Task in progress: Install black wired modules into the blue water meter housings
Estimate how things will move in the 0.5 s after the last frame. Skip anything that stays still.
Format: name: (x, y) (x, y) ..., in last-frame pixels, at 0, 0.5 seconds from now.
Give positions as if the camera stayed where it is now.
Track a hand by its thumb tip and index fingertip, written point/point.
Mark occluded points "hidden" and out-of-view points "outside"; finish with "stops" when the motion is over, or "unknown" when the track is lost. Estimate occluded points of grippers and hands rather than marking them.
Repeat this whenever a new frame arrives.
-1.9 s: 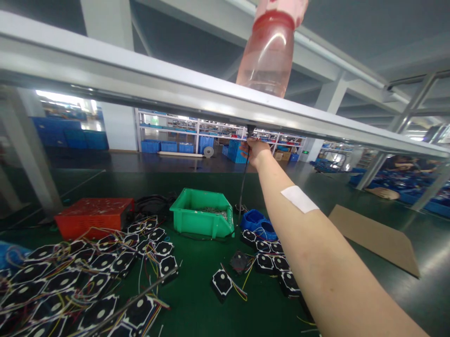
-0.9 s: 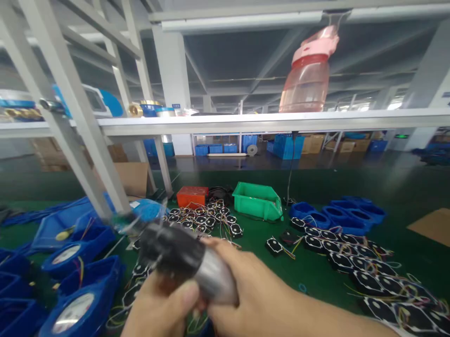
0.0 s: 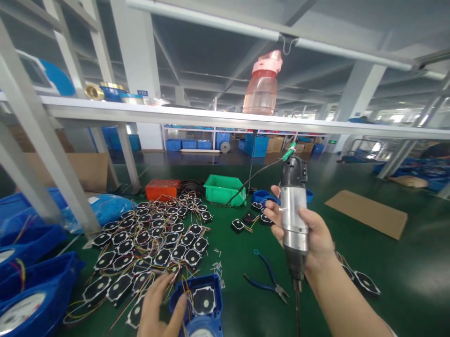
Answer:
silver and black electric screwdriver: (295, 217) (268, 238)
left hand: (182, 291)/(174, 275) (256, 229)/(262, 228)
right hand: (295, 208)/(275, 190) (278, 231)/(247, 209)

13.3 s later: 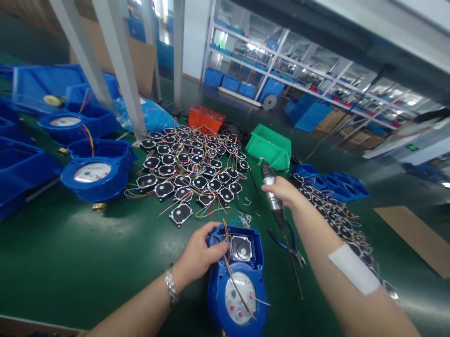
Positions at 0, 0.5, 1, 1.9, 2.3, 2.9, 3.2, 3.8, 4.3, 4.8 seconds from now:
blue water meter housing: (237, 281) (235, 272) (240, 267) (264, 270) (266, 275) (253, 269) (241, 267) (224, 277) (214, 270) (218, 272)
left hand: (230, 242)/(228, 231) (227, 239)/(225, 222) (255, 247)/(237, 225) (249, 249)/(238, 231) (248, 252)/(238, 232) (244, 248)/(234, 229) (240, 239)/(238, 224) (240, 239)/(242, 244) (208, 228)/(212, 221) (234, 236)/(230, 225)
right hand: (262, 187)/(268, 185) (267, 192)/(276, 182) (250, 275)/(266, 231) (293, 267)/(284, 248) (298, 270)/(288, 257) (282, 275)/(275, 242) (267, 283)/(272, 245) (267, 290)/(262, 250) (261, 286)/(256, 249) (264, 267)/(254, 237)

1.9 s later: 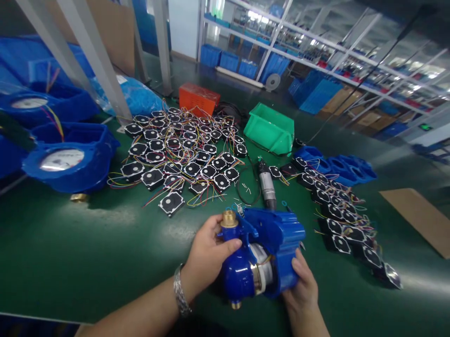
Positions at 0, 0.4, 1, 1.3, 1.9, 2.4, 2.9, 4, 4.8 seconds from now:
blue water meter housing: (262, 256) (264, 260) (250, 255) (238, 253) (220, 264) (211, 257) (215, 259) (213, 268) (210, 273)
left hand: (241, 239)/(231, 220) (239, 242)/(230, 221) (235, 238)/(227, 218) (231, 229)/(230, 212) (233, 228)/(234, 233) (195, 218)/(202, 210) (225, 226)/(222, 213) (217, 225)/(218, 212) (221, 222)/(215, 212)
right hand: (291, 256)/(282, 235) (297, 259)/(286, 244) (278, 267)/(272, 230) (260, 275)/(268, 233) (259, 284)/(257, 238) (252, 279)/(251, 238) (257, 259)/(249, 225) (264, 249)/(247, 221) (263, 245)/(245, 221)

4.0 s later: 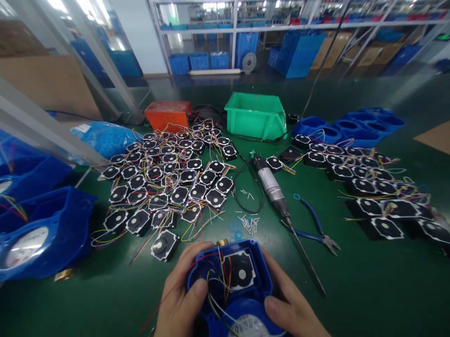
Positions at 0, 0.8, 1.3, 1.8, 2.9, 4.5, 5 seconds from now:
blue water meter housing: (236, 300) (230, 282) (231, 296) (230, 302) (440, 215) stops
blue water meter housing: (39, 239) (39, 239) (39, 239) (39, 239) hidden (51, 233) (39, 312)
left hand: (203, 278)/(209, 249) (208, 272)/(208, 247) (190, 263)/(204, 247) (194, 261)/(201, 248) unknown
right hand: (272, 300)/(252, 244) (269, 293)/(249, 243) (265, 280)/(248, 241) (255, 268)/(243, 236) (418, 256)/outside unknown

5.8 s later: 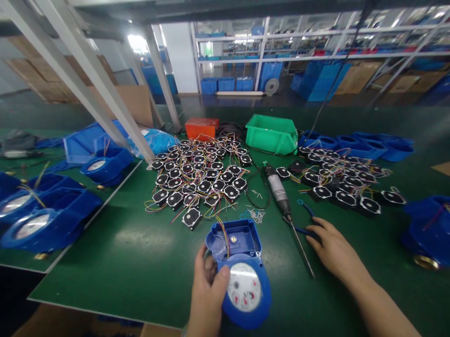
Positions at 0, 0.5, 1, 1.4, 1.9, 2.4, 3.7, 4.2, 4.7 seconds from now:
blue water meter housing: (239, 271) (245, 269) (250, 267) (247, 263) (247, 265) stops
blue-handled pliers: (309, 227) (315, 241) (325, 226) (253, 216) (250, 218) (249, 216) hidden (331, 239) (331, 239)
black wired module: (191, 218) (191, 218) (191, 218) (191, 218) (191, 218) (191, 218) (195, 223) (206, 249) (206, 254)
left hand: (223, 260)/(206, 245) (229, 254)/(214, 237) (240, 229)/(243, 224) (232, 225)/(234, 233) (232, 226)/(232, 232) (231, 224)/(233, 231) (197, 233)/(198, 219) (189, 255)/(192, 238) (195, 263)/(198, 260)
right hand: (311, 235)/(307, 228) (307, 248)/(320, 225) (314, 220)/(327, 203) (256, 222)/(260, 192) (251, 225)/(251, 194) (252, 223)/(251, 192) (303, 207)/(313, 194) (263, 236)/(259, 213) (257, 239)/(254, 226)

